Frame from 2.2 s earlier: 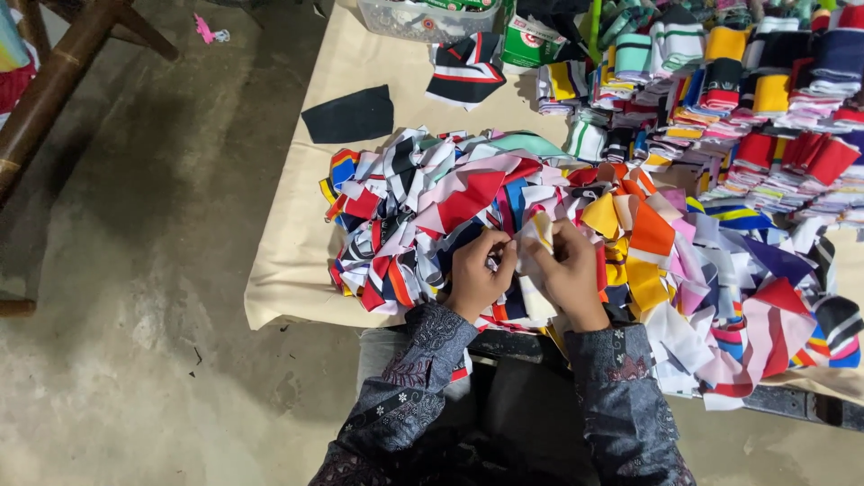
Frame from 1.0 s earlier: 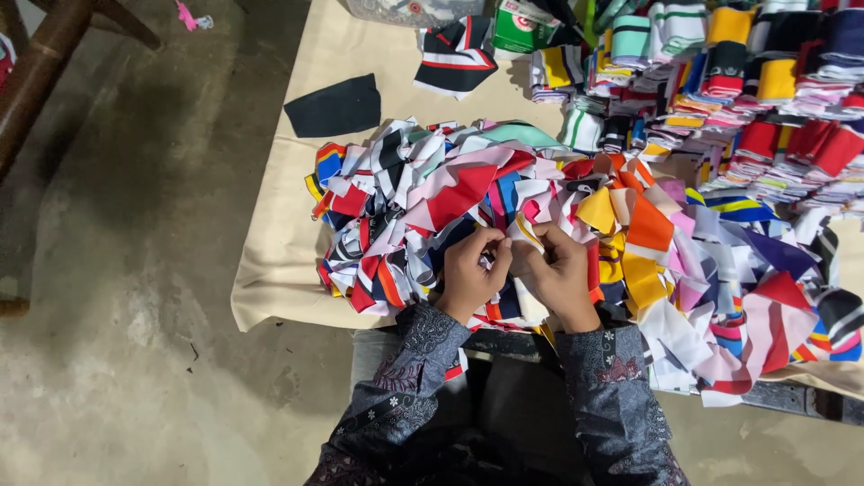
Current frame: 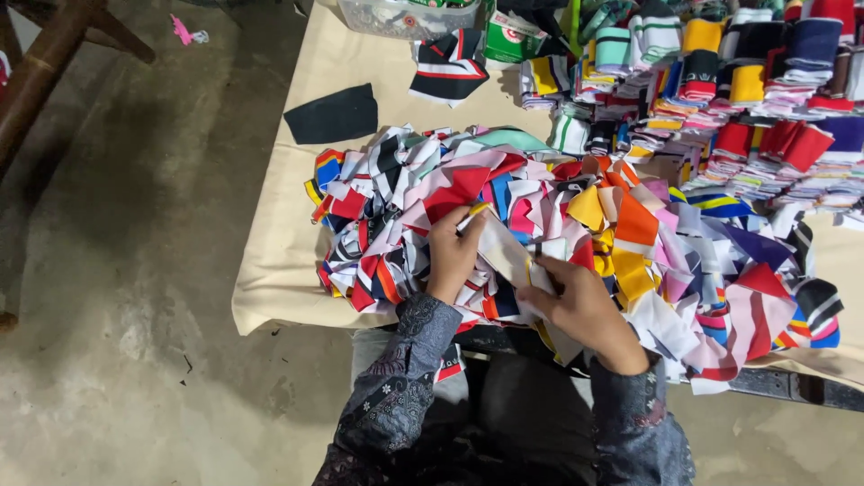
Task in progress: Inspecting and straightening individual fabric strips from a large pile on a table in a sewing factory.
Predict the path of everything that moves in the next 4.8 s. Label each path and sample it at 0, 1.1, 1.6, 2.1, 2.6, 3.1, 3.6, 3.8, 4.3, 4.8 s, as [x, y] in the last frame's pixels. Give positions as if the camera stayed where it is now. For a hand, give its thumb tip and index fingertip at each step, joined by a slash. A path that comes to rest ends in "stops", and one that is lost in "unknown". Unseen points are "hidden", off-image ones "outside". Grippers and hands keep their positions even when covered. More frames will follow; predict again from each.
white-backed yellow fabric strip: [513, 259] [530, 327] [522, 351] [542, 299] [547, 309] [542, 293] [531, 296] [530, 276] [566, 317] [582, 319]
yellow fabric strip with purple stripe: hidden hidden hidden hidden [553, 354] [519, 334] [495, 316] [489, 315] [533, 335] hidden
left hand: [491, 212]/[488, 212] [525, 295]/[518, 290] [486, 323]/[489, 314] [493, 291]/[481, 289] [488, 288]/[486, 284] [471, 292]/[471, 283] [464, 272]/[470, 266] [466, 269]/[468, 248] [522, 333]/[508, 305] [498, 343]/[503, 323]
right hand: [519, 286]/[527, 265] [536, 327]/[531, 302] [550, 346]/[548, 351] [610, 285]/[598, 280] [621, 318]/[606, 316] [618, 309]/[604, 299] [611, 325]/[595, 321] [615, 305]/[619, 281] [606, 311]/[598, 311] [654, 319]/[662, 317]

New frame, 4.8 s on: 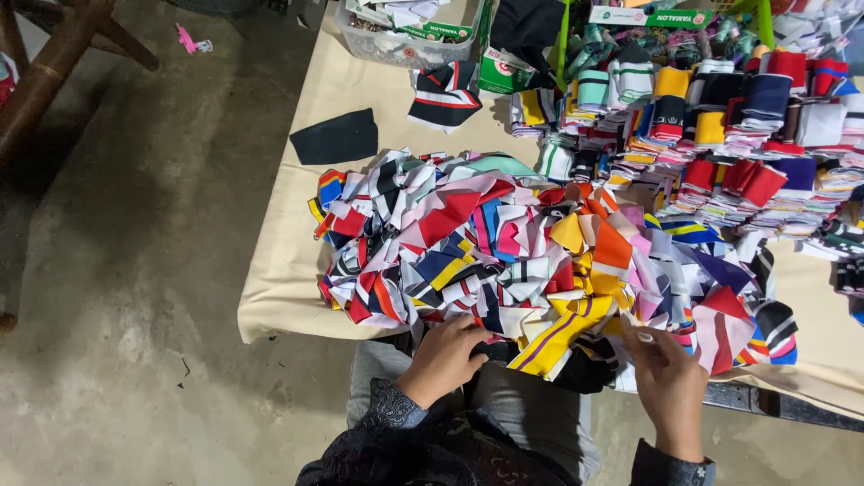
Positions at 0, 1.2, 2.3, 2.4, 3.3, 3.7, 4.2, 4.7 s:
white-backed yellow fabric strip: [560, 333] [553, 307] [534, 309] [535, 311] [529, 301] [527, 302] [559, 304] [523, 292]
left hand: [484, 356]/[489, 337] [487, 323]/[484, 329] [538, 336]/[538, 316] [549, 338]/[561, 303] [497, 272]/[502, 253] stops
right hand: [624, 336]/[631, 333] [511, 324]/[518, 315] [557, 282]/[565, 286] [557, 283]/[565, 287] [559, 283]/[565, 287] [562, 279]/[564, 284] [497, 301]/[492, 298] [518, 286]/[513, 276]

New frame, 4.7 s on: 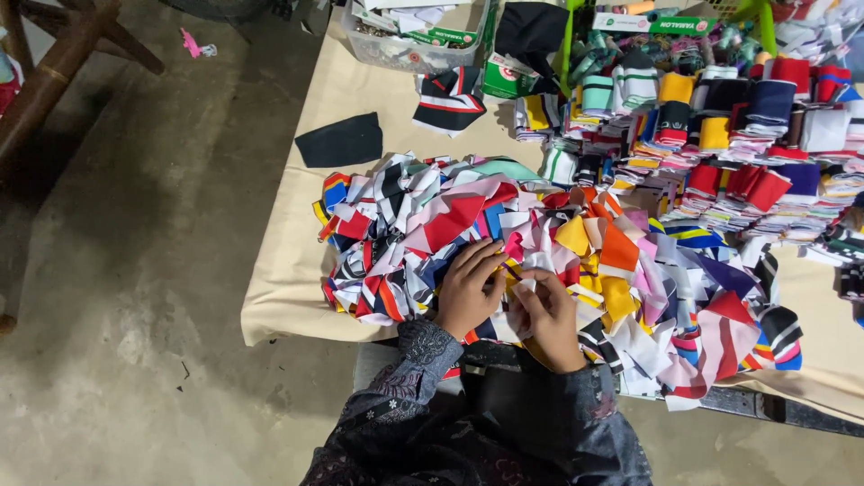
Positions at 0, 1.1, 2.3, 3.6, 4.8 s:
white-backed yellow fabric strip: [533, 290] [562, 261] [552, 265] [555, 268] [545, 279]
left hand: [506, 268]/[509, 256] [507, 270]/[510, 260] [511, 294]/[512, 293] [506, 288]/[511, 290] [503, 302]/[504, 296]
right hand: [527, 284]/[523, 274] [518, 301]/[517, 314] [516, 305]/[513, 313] [526, 302]/[524, 305] [522, 323]/[515, 344]

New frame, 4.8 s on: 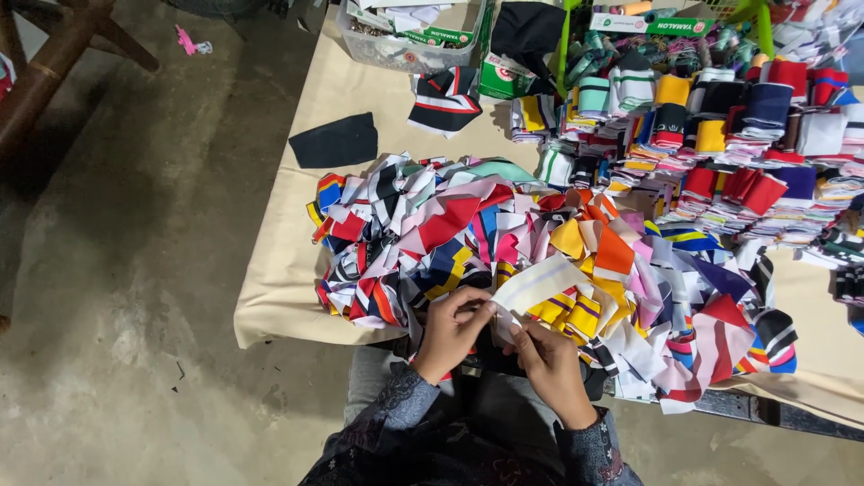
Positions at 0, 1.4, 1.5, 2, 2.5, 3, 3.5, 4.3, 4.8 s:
white-backed yellow fabric strip: [536, 285] [538, 294] [537, 296] [532, 299] [533, 300] [533, 300] [530, 302] [528, 294] [470, 335]
left hand: [494, 309]/[494, 302] [500, 341]/[491, 334] [498, 340]/[492, 333] [490, 335]/[488, 334] [493, 345]/[491, 333] [492, 339]/[487, 334] [487, 338]/[485, 331] [491, 345]/[499, 336] [418, 301]/[418, 298]
right hand: [512, 329]/[506, 350] [493, 345]/[499, 348] [498, 343]/[499, 349] [489, 346]/[503, 356] [496, 342]/[503, 356] [489, 346]/[501, 354] [489, 345]/[498, 351] [483, 352]/[487, 318] [506, 370]/[502, 359]

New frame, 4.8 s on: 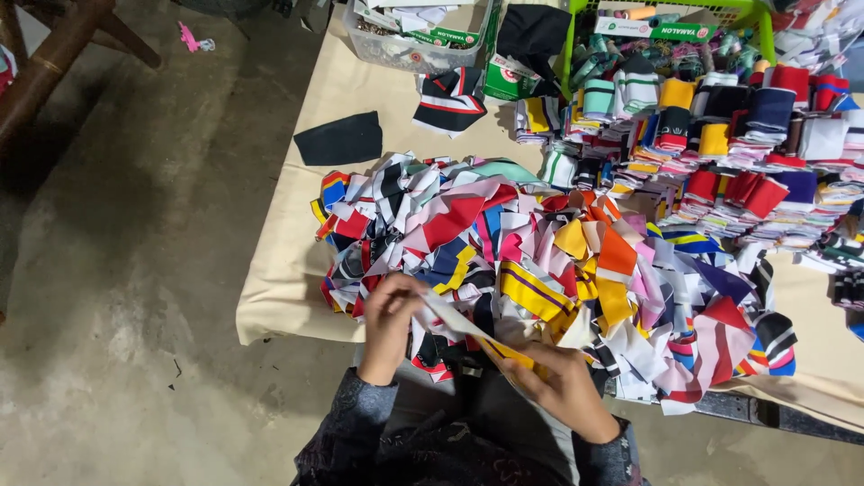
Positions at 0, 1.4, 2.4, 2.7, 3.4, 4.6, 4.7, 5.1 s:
white-backed yellow fabric strip: [473, 332] [500, 351] [477, 337] [471, 358] [471, 349] [457, 370] [456, 368] [451, 366]
yellow fabric strip with purple stripe: [535, 290] [535, 290] [535, 290] [535, 290] [535, 290] [510, 287] [508, 285] [516, 294]
left hand: [421, 298]/[421, 295] [492, 354]/[504, 334] [461, 313]/[471, 305] [482, 325]/[474, 341] [467, 309]/[482, 307] [464, 296]/[455, 310] stops
right hand: [508, 367]/[504, 356] [499, 349]/[498, 344] [476, 358]/[477, 357] [469, 357]/[478, 368] [471, 352]/[480, 303] [539, 303]/[535, 294] [529, 307]/[525, 294] [515, 326]/[514, 310]

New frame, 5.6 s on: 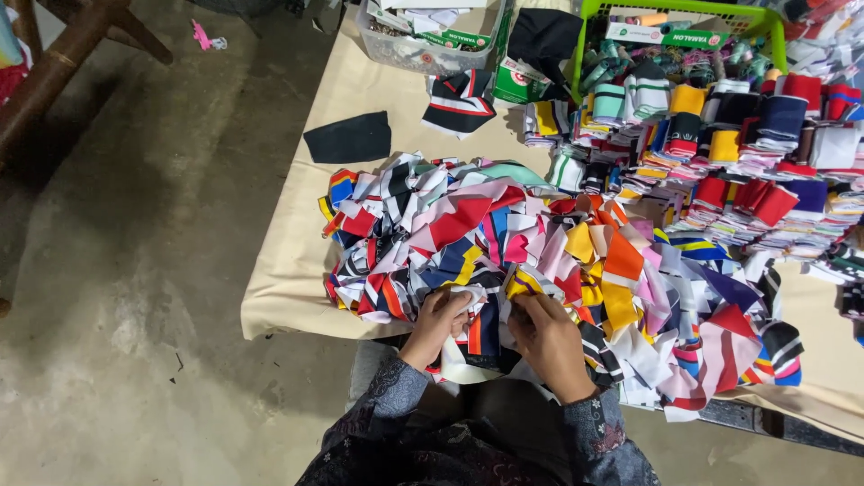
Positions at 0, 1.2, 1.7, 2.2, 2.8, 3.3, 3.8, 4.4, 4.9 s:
yellow fabric strip with purple stripe: [522, 286] [512, 291] [508, 289] [490, 283] [504, 304] [509, 304] [518, 284] [518, 296] [515, 299]
left hand: [472, 291]/[459, 308] [471, 291]/[461, 306] [475, 291]/[464, 309] [477, 286]/[466, 304] [474, 287]/[467, 303] [478, 285]/[469, 304] [476, 291]/[471, 305] [471, 300]/[470, 309] [472, 297]/[476, 297]
right hand: [514, 319]/[513, 301] [504, 318]/[505, 308] [476, 317]/[475, 305] [483, 308]/[480, 290] [501, 304]/[504, 313] [501, 305]/[505, 313] [516, 292]/[513, 294] [523, 307]/[524, 306] [522, 310]/[523, 303]

